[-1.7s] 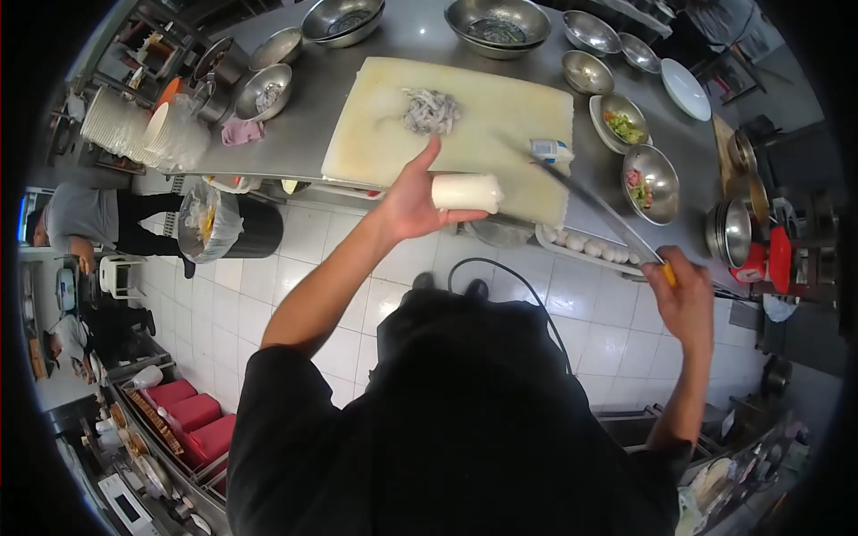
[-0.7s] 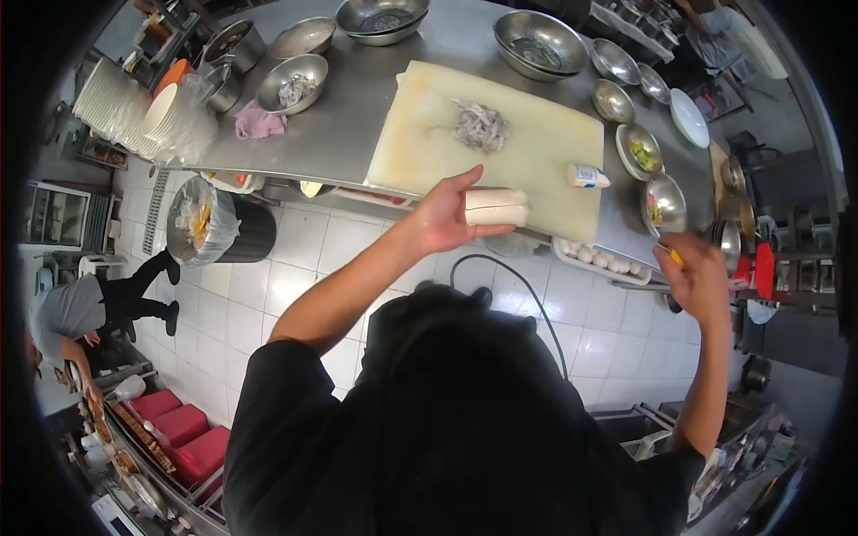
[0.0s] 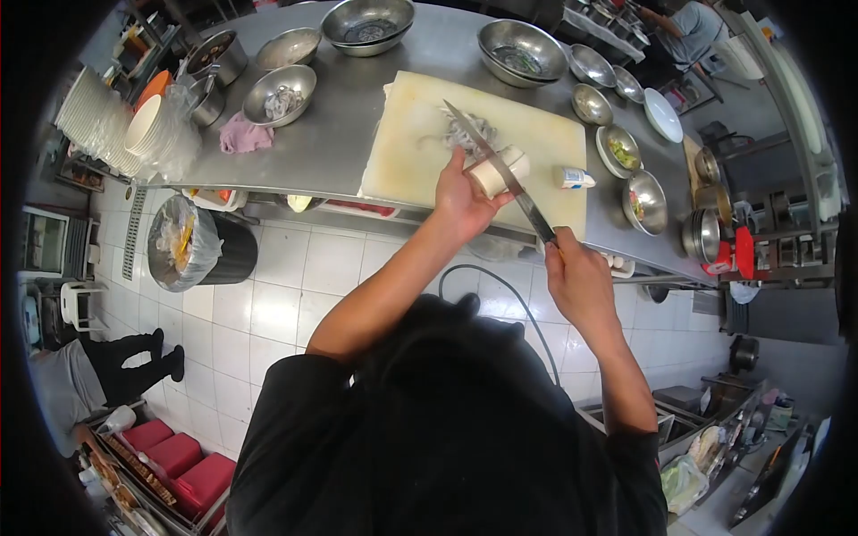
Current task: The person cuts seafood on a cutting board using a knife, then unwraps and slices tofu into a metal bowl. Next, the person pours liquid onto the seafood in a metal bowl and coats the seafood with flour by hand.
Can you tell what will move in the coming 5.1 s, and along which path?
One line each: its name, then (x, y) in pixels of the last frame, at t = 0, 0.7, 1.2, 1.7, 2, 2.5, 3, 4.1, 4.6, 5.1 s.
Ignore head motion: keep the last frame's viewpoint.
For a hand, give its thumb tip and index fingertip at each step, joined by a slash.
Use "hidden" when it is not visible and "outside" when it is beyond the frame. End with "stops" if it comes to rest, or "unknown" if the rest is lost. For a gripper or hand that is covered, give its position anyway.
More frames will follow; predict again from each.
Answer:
long knife with orange handle: (519, 194) (526, 197) (658, 235) (743, 343) (737, 355) (733, 337) (732, 327) (651, 258) (572, 177) (565, 162)
white tofu log: (497, 172) (500, 182) (581, 193) (712, 235) (694, 241) (693, 234) (714, 219) (680, 194) (680, 194) hidden
white tofu log: (574, 177) (574, 177) hidden hidden hidden hidden hidden (578, 182) (553, 218) (525, 220)
blue and red plastic tofu wrapper: (574, 177) (574, 177) (574, 177) (574, 177) (574, 177) (574, 177) (574, 177) (577, 182) (553, 216) (525, 218)
steel mixing bowl: (708, 234) (708, 234) (708, 234) (708, 234) (708, 234) (708, 234) (723, 217) (681, 189) stops
left hand: (457, 146)/(500, 147) (459, 151)/(503, 158) (584, 169)/(590, 175) (721, 236)/(718, 230) (703, 245)/(702, 234) (702, 203)/(699, 198) (711, 196)/(706, 195) (576, 194)/(578, 170) (549, 201)/(553, 203) (516, 208)/(512, 194)
right hand: (553, 249)/(557, 240) (556, 246)/(562, 240) (657, 288)/(655, 291) (723, 363)/(718, 363) (717, 373)/(713, 374) (716, 356)/(711, 359) (717, 344)/(713, 350) (644, 280)/(648, 262) (575, 212)/(578, 200) (539, 194)/(535, 189)

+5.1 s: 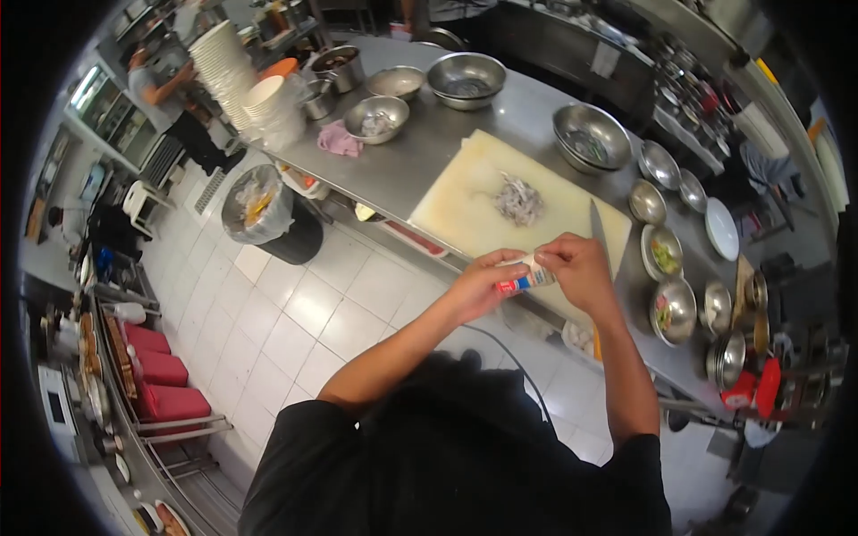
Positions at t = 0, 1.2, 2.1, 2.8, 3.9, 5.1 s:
long knife with orange handle: (599, 248) (599, 248) hidden hidden hidden (602, 272)
white tofu log: (524, 277) (315, 162) (275, 141) (275, 142) (272, 186) (422, 241)
blue and red plastic tofu wrapper: (527, 277) (313, 158) (272, 138) (273, 138) (234, 124) hidden
left hand: (521, 266)/(526, 255) (308, 166)/(336, 155) (266, 148)/(292, 133) (267, 150)/(287, 138) (256, 182)/(276, 168) (392, 208)/(434, 218)
right hand: (543, 257)/(542, 253) (307, 141)/(311, 138) (266, 120)/(272, 117) (267, 122)/(272, 116) (239, 107)/(242, 101) (595, 314)/(615, 295)

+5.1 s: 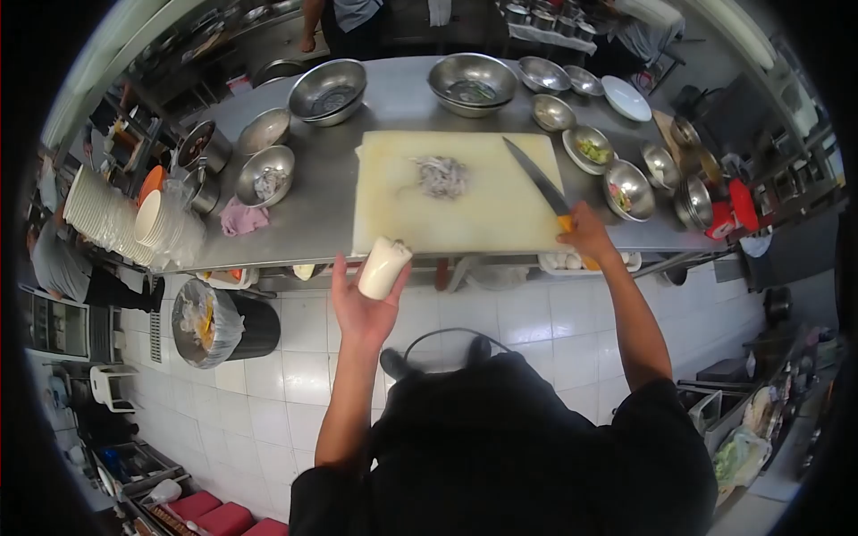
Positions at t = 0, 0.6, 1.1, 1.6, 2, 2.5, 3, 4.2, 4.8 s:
long knife with orange handle: (551, 196) (606, 235) (599, 257) (611, 258) (567, 236) (522, 234) (525, 221) (548, 181) (546, 193)
white tofu log: (383, 268) (502, 267) (531, 280) (530, 280) (503, 220) (492, 206) (478, 209) (640, 162) (656, 170)
left hand: (338, 254)/(381, 239) (471, 213)/(513, 252) (502, 225)/(541, 263) (500, 241)/(539, 267) (469, 207)/(502, 195) (446, 191)/(487, 184) (439, 182)/(480, 182) (658, 158)/(651, 154) (662, 169)/(657, 163)
right hand: (566, 234)/(573, 208) (654, 256)/(657, 252) (643, 259)/(650, 256) (649, 257)/(655, 252) (611, 281)/(613, 276) (571, 275)/(573, 270) (567, 265)/(568, 259) (599, 227)/(595, 213) (654, 235)/(654, 233)

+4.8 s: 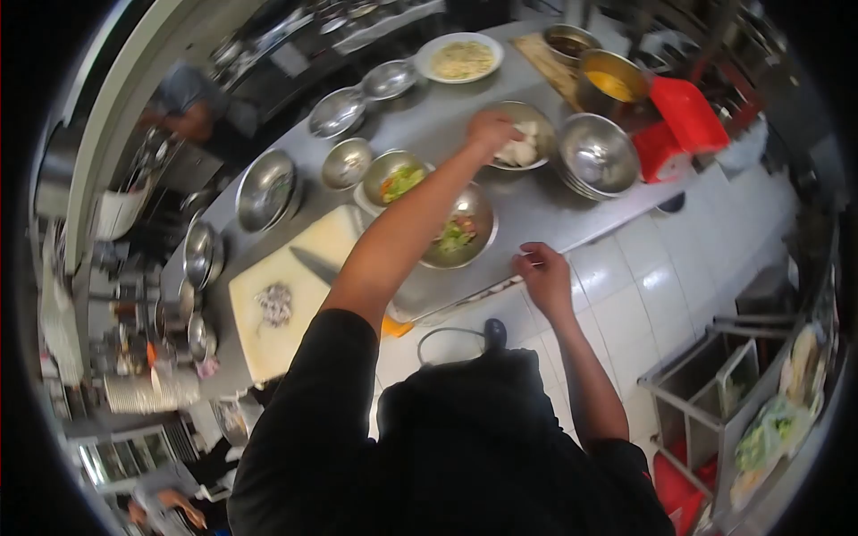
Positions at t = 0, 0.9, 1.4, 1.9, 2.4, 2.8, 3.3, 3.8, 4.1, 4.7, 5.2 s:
steel mixing bowl: (517, 137) (520, 118) (526, 113) stops
small steel bowl with white scraps: (347, 163) (347, 163) (356, 164) (303, 148) (562, 311) (688, 239) hidden hidden hidden hidden hidden
shallow steel bowl: (337, 111) (337, 111) (337, 111) (337, 111) (337, 111) (337, 111) (337, 111) (337, 111) (337, 111) (329, 120) (456, 99)
left hand: (521, 136)/(513, 129) (429, 238)/(424, 239) (334, 155)/(321, 159) (273, 153)/(269, 148) (533, 315)/(536, 300) (499, 297)/(501, 293) (457, 224)/(458, 222) (349, 232)/(348, 230) (325, 152)/(328, 160) (323, 135)/(323, 140) (396, 102)/(399, 106)
right hand: (518, 257)/(523, 249) (524, 147)/(526, 151) (422, 161)/(425, 154) (446, 227)/(445, 223) (613, 346)/(611, 333) (711, 277)/(713, 275) unknown

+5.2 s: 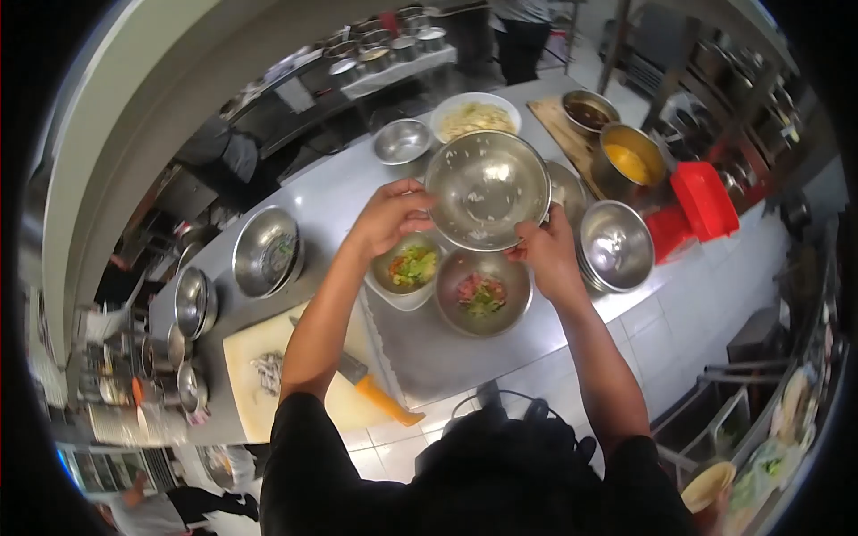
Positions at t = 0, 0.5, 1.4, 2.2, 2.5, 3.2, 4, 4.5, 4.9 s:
shallow steel bowl: (487, 190) (731, 323) (756, 514) (811, 406) (797, 352) hidden outside outside hidden
small steel bowl: (402, 142) (395, 142) (661, 286) (716, 311) (698, 248) hidden hidden hidden hidden
left hand: (419, 185)/(421, 186) (386, 165)/(377, 158) (610, 332)/(620, 302) (697, 312)/(696, 311) (687, 255)/(688, 256) (669, 244)/(665, 250) (685, 394)/(686, 394) (609, 478)/(607, 479) (608, 504)/(606, 500)
right hand: (520, 218)/(525, 207) (722, 366)/(722, 357) (751, 510)/(741, 519) (797, 415)/(797, 413) (785, 372)/(784, 371) unknown

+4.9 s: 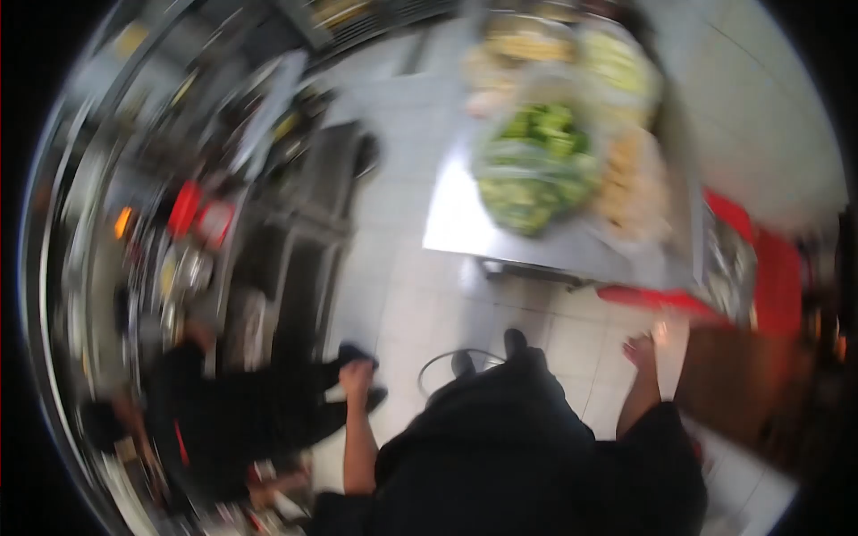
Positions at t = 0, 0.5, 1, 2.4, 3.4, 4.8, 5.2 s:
long knife with orange handle: hidden hidden hidden (188, 453) (194, 403) (208, 477) (213, 478)
piece of raw squid: hidden hidden hidden hidden (213, 490) (171, 471) (192, 453)
left hand: (367, 362)/(365, 360) (412, 319)/(408, 318) (483, 362)/(483, 349) outside (217, 495)/(216, 494) (169, 471)/(171, 468) (193, 457)/(189, 450)
right hand: (628, 338)/(627, 332) (573, 439)/(573, 438) outside (210, 468)/(210, 468) (203, 394)/(200, 389) (227, 473)/(226, 466) (232, 478)/(232, 471)

